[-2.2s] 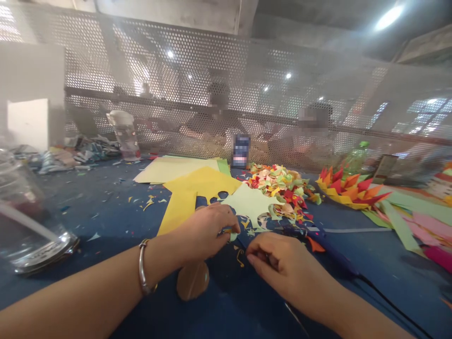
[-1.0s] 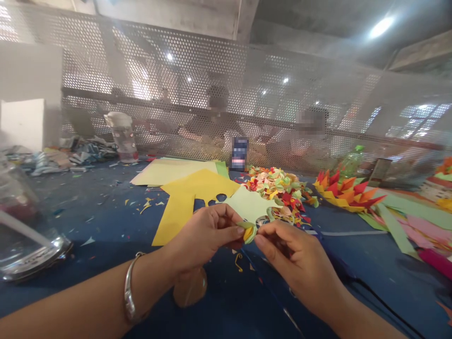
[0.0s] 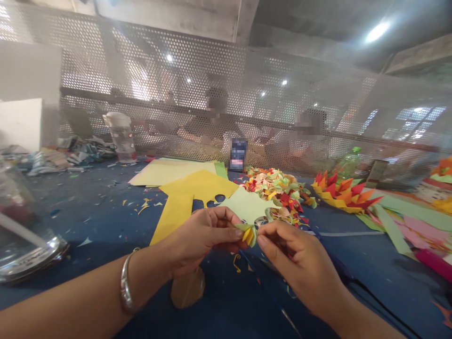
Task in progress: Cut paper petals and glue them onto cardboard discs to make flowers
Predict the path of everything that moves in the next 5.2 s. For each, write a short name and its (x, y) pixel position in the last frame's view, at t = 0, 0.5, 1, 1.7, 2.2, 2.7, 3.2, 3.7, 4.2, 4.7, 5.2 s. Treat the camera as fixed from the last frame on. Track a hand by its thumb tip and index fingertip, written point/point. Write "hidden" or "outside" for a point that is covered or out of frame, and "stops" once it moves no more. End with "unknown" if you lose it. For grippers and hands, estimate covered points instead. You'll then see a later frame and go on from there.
small yellow and green paper flower: (249, 234) (250, 238) (251, 243) (243, 243) (237, 249) (236, 250) (238, 253) (237, 255) (243, 248) stops
left hand: (249, 233)/(239, 229) (251, 239)/(242, 236) (253, 235)/(244, 242) (235, 242)/(235, 243) (236, 252)/(236, 243) (239, 238)/(236, 227) (240, 242)/(240, 232) (239, 239)/(236, 236) (245, 245)/(235, 236) (242, 247)/(237, 241) (240, 243)/(234, 237)
right hand: (260, 238)/(259, 247) (262, 240)/(259, 247) (256, 242)/(257, 253) (250, 249)/(250, 258) (248, 252)/(239, 251) (245, 256)/(235, 245) (244, 257)/(238, 243) (243, 259)/(236, 252) (246, 251)/(243, 246) (246, 250)/(243, 247) (248, 254)/(242, 249)

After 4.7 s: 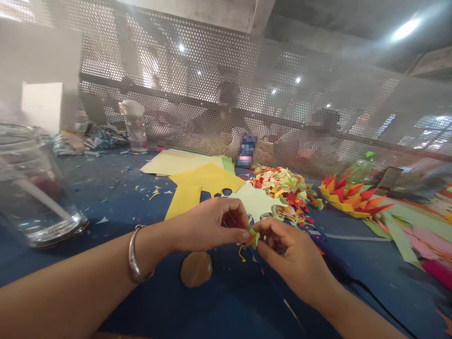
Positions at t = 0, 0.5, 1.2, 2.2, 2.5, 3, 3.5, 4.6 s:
left hand: (251, 237)/(246, 231) (249, 233)/(243, 228) (238, 235)/(246, 241) (241, 239)/(245, 239) (243, 239)/(243, 240) (243, 240)/(247, 241) (245, 239)/(246, 243) (240, 245)/(243, 246)
right hand: (254, 241)/(250, 238) (255, 244)/(250, 240) (258, 245)/(253, 243) (257, 241)/(252, 242) (256, 243)/(250, 241) (257, 242)/(256, 249) stops

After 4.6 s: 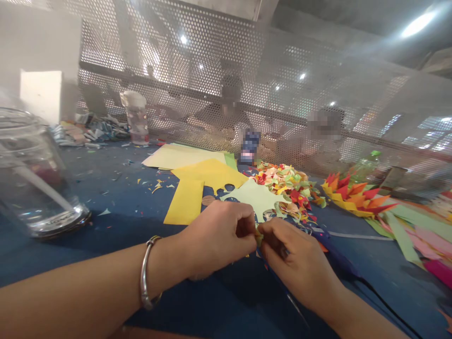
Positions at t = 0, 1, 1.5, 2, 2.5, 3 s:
small yellow and green paper flower: (258, 235) (257, 234) (257, 239) (256, 237) (256, 218) (252, 212)
left hand: (245, 240)/(248, 241) (245, 236)/(245, 237) (245, 242)/(247, 245) (244, 239)/(246, 240) (247, 219)/(246, 223) (248, 213)/(241, 217)
right hand: (265, 241)/(260, 246) (263, 238)/(258, 246) (264, 242)/(259, 253) (266, 238)/(260, 253) (291, 228)/(282, 229) (326, 248)/(328, 238)

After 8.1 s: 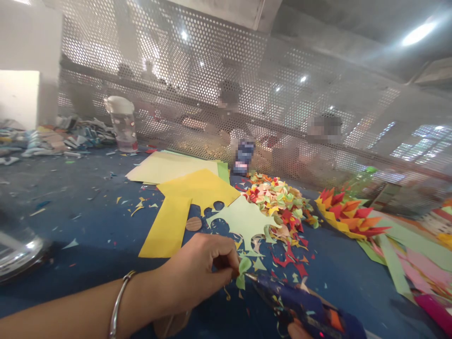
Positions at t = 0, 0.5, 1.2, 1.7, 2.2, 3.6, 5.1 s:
small yellow and green paper flower: (242, 271) (242, 273) (236, 246) (237, 252) (234, 249) (233, 242) (231, 251)
blue hot glue gun: hidden hidden (322, 276) (317, 277) (311, 282) stops
left hand: (226, 271)/(233, 279) (227, 274)/(233, 279) (231, 245)/(227, 244) (230, 253)/(229, 256) (226, 249)/(227, 252) (226, 243)/(226, 246) (227, 251)/(225, 250)

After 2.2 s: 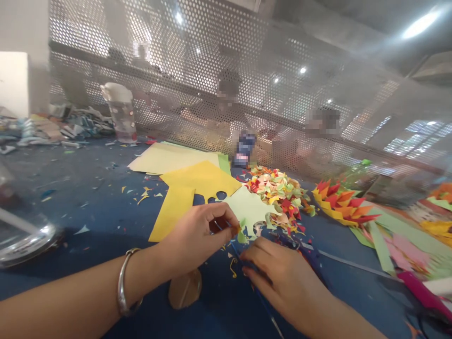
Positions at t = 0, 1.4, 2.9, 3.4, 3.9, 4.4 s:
thin curled yellow paper strip: (232, 267) (232, 267) (239, 273) (239, 257) (250, 239) (246, 246)
right hand: (250, 267)/(241, 267) (243, 261)/(239, 268) (253, 263)/(240, 270) (252, 263)/(245, 271) (260, 246)/(255, 253) (255, 253)/(248, 258)

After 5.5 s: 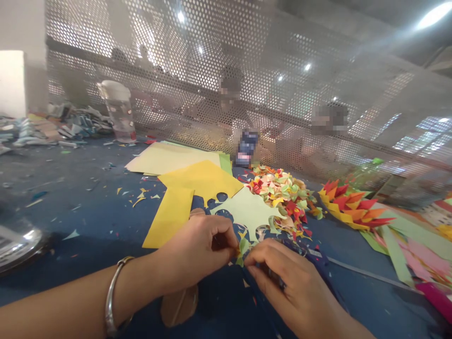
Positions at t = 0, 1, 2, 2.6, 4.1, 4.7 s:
small yellow and green paper flower: (242, 250) (245, 254) (246, 251) (245, 259) (246, 239) (247, 236)
left hand: (227, 251)/(231, 254) (238, 258)/(236, 256) (253, 259)/(238, 248) (248, 268)/(238, 257) (237, 243)/(233, 244) (240, 241)/(234, 240)
right hand: (255, 266)/(248, 273) (263, 254)/(258, 248) (262, 264)/(258, 250) (259, 265)/(254, 259) (266, 255)/(262, 248) (260, 254)/(261, 257)

